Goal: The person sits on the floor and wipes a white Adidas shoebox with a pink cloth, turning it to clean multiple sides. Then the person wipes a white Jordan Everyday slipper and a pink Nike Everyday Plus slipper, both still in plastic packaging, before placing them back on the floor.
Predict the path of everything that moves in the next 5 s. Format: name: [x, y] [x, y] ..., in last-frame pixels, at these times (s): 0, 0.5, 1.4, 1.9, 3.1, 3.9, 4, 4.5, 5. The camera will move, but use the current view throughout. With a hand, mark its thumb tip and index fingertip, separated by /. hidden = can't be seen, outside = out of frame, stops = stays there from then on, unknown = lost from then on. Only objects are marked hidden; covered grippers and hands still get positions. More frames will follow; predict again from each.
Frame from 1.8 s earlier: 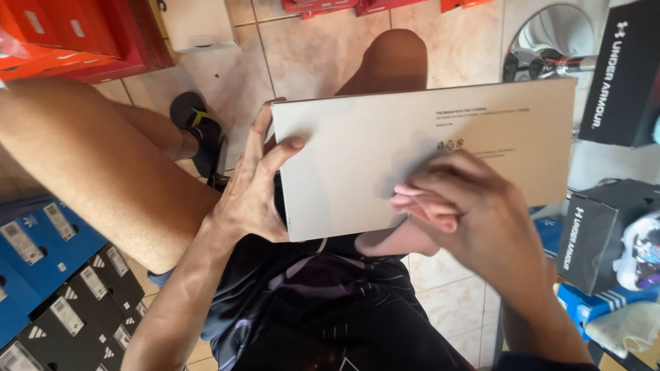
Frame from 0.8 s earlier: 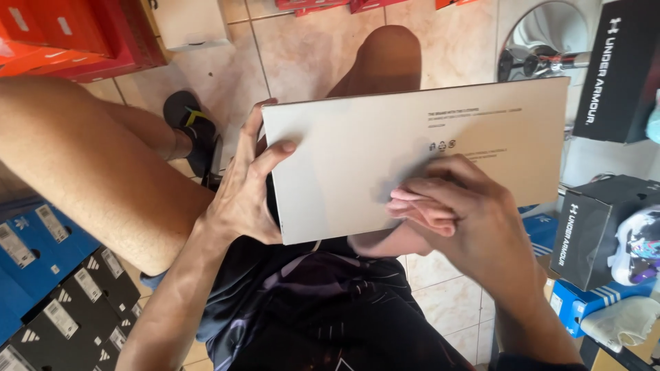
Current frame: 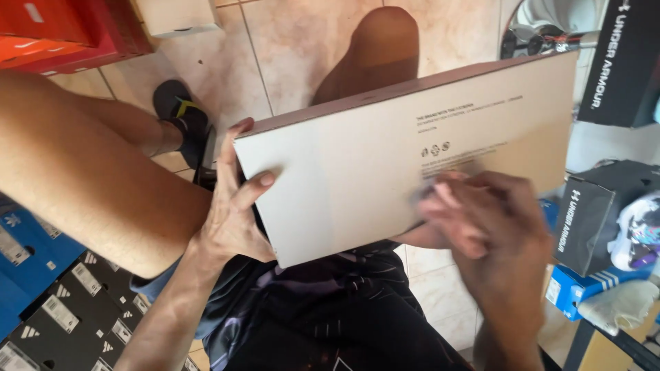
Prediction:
white Adidas shoebox: [408, 158] [415, 157] [419, 149] [413, 155] [420, 147] [419, 149] [416, 145] [411, 153] [419, 155]
pink cloth: [443, 214] [408, 247] [402, 260] [407, 247] [409, 237] [409, 239] [402, 232] [400, 247] [411, 261]
left hand: [303, 236]/[274, 174] [306, 236]/[282, 172] [303, 231]/[281, 147] [299, 234]/[279, 148] [306, 226]/[287, 145] [303, 224]/[285, 144] [299, 226]/[284, 144] [303, 228]/[277, 147] [302, 230]/[281, 152]
right hand: [427, 210]/[446, 183] [406, 259]/[417, 192] [410, 276]/[418, 192] [414, 269]/[420, 181] [425, 252]/[425, 172] [425, 260]/[422, 172] [431, 261]/[414, 163] [429, 271]/[416, 174] [434, 283]/[427, 188]

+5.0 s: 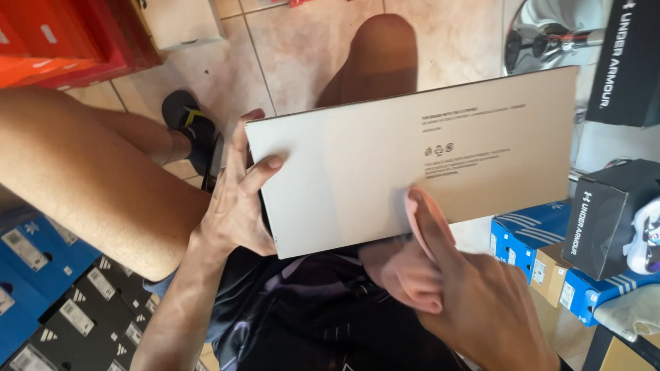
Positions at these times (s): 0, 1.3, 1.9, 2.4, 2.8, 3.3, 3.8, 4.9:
pink cloth: [410, 265] [374, 277] [436, 240] [420, 222] [410, 259] [379, 291] [349, 288] [434, 245]
left hand: [303, 236]/[279, 161] [300, 235]/[271, 163] [303, 239]/[274, 160] [300, 237]/[274, 162] [311, 236]/[280, 163] [307, 230]/[279, 156] [314, 225]/[280, 156] [314, 239]/[275, 149]
right hand: [434, 286]/[424, 192] [396, 294]/[370, 215] [455, 261]/[449, 181] [406, 207]/[408, 182] [395, 267]/[416, 198] [395, 290]/[379, 234] [374, 286]/[348, 245] [445, 243]/[458, 211]

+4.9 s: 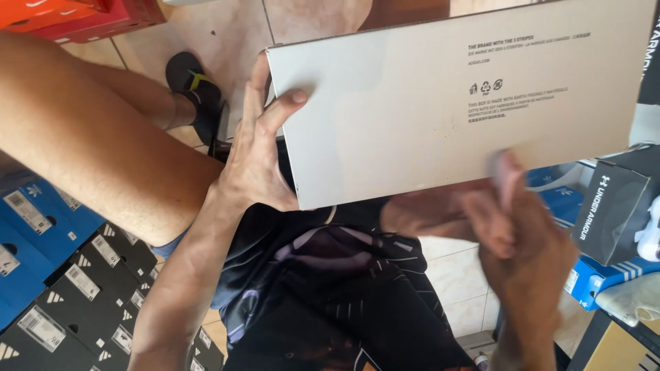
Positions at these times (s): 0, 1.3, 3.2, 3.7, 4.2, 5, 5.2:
white Adidas shoebox: [461, 100] [437, 101] [454, 101] [452, 100] [452, 104] [459, 102] [446, 103]
pink cloth: [462, 210] [393, 214] [545, 181] [381, 224] [385, 235] [459, 208] [565, 178]
left hand: [333, 199]/[299, 94] [311, 188]/[284, 95] [327, 198]/[295, 100] [316, 193]/[287, 108] [301, 205]/[280, 111] [320, 199]/[288, 102] [319, 197]/[285, 101]
right hand: [474, 208]/[490, 174] [373, 215]/[387, 178] [537, 171]/[560, 141] [391, 221]/[392, 192] [392, 236]/[395, 200] [461, 215]/[453, 176] [555, 172]/[583, 138]

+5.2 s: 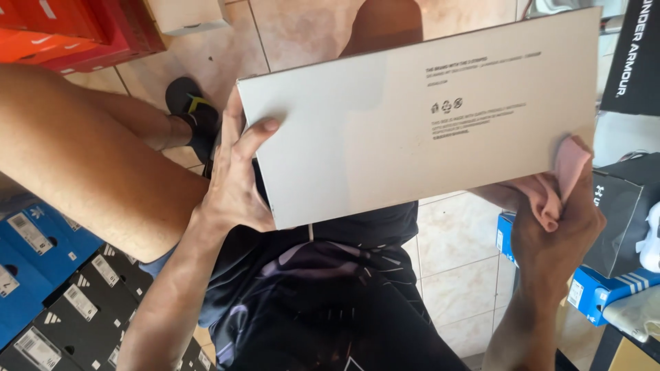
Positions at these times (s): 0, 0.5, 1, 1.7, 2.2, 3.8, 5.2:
white Adidas shoebox: [423, 117] [428, 119] [428, 115] [432, 118] [423, 108] [421, 102] [385, 105]
pink cloth: [547, 185] [363, 238] [568, 189] [608, 181] [561, 161] hidden [631, 113]
left hand: [308, 209]/[271, 120] [305, 203]/[275, 121] [306, 208]/[271, 119] [313, 233]/[254, 112] [266, 123]/[290, 91] [311, 215]/[247, 98] [222, 148]/[223, 83]
right hand: [536, 180]/[561, 146] [373, 225]/[360, 203] [558, 182]/[617, 145] [621, 178]/[588, 171] [570, 123]/[565, 141] unknown

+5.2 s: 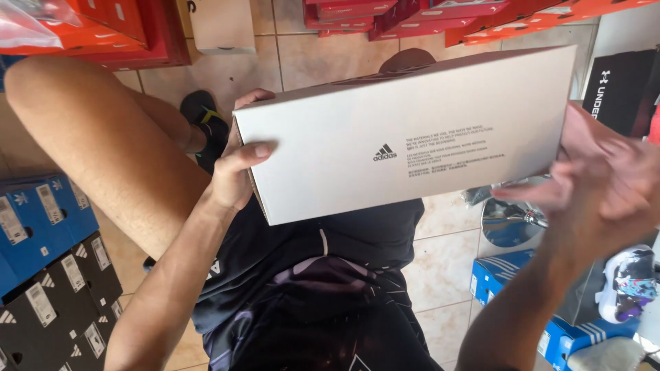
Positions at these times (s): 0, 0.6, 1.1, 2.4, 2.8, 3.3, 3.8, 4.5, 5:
white Adidas shoebox: [407, 136] [420, 131] [426, 134] [439, 136] [431, 133] [421, 133] stops
pink cloth: [598, 165] [482, 175] [443, 217] [443, 213] [435, 204] [475, 206] [499, 200] stops
left hand: [264, 152]/[269, 98] [287, 163]/[287, 99] [295, 166]/[294, 102] [294, 177]/[290, 111] [292, 173]/[290, 109] [289, 165]/[287, 104] stops
right hand: [574, 157]/[595, 158] [451, 201]/[468, 166] [426, 215]/[449, 185] [423, 215]/[448, 172] [418, 212]/[441, 170] [491, 193]/[502, 168] [491, 192]/[491, 196] [501, 192]/[500, 198] [504, 195]/[507, 192]

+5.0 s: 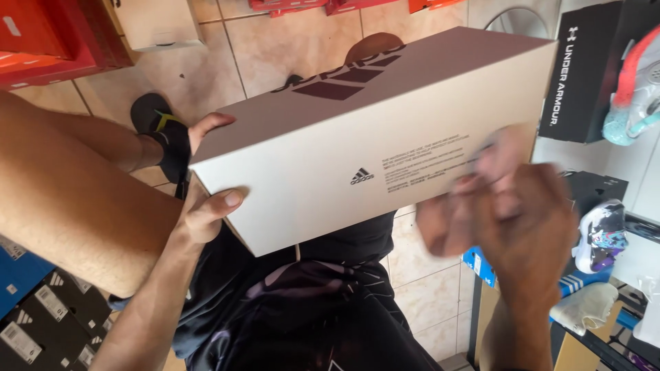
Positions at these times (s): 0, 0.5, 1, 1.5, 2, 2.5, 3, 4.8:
white Adidas shoebox: [376, 139] [370, 139] [383, 144] [396, 207] [407, 183] [395, 187] [402, 181] [408, 185]
pink cloth: [471, 194] [364, 228] [401, 221] [448, 275] [469, 217] [465, 203] [500, 171] [304, 226]
left hand: [234, 197]/[225, 122] [232, 193]/[223, 122] [244, 211]/[226, 132] [297, 280]/[292, 213] [314, 276]/[278, 185] [322, 274]/[257, 168] [309, 264]/[255, 160] [298, 243]/[229, 141]
right hand: [471, 191]/[474, 186] [373, 233]/[370, 221] [394, 216]/[411, 215] [444, 268]/[466, 267] [468, 210]/[474, 185] [461, 176]/[461, 176] [497, 147]/[488, 143] [288, 211]/[312, 167]

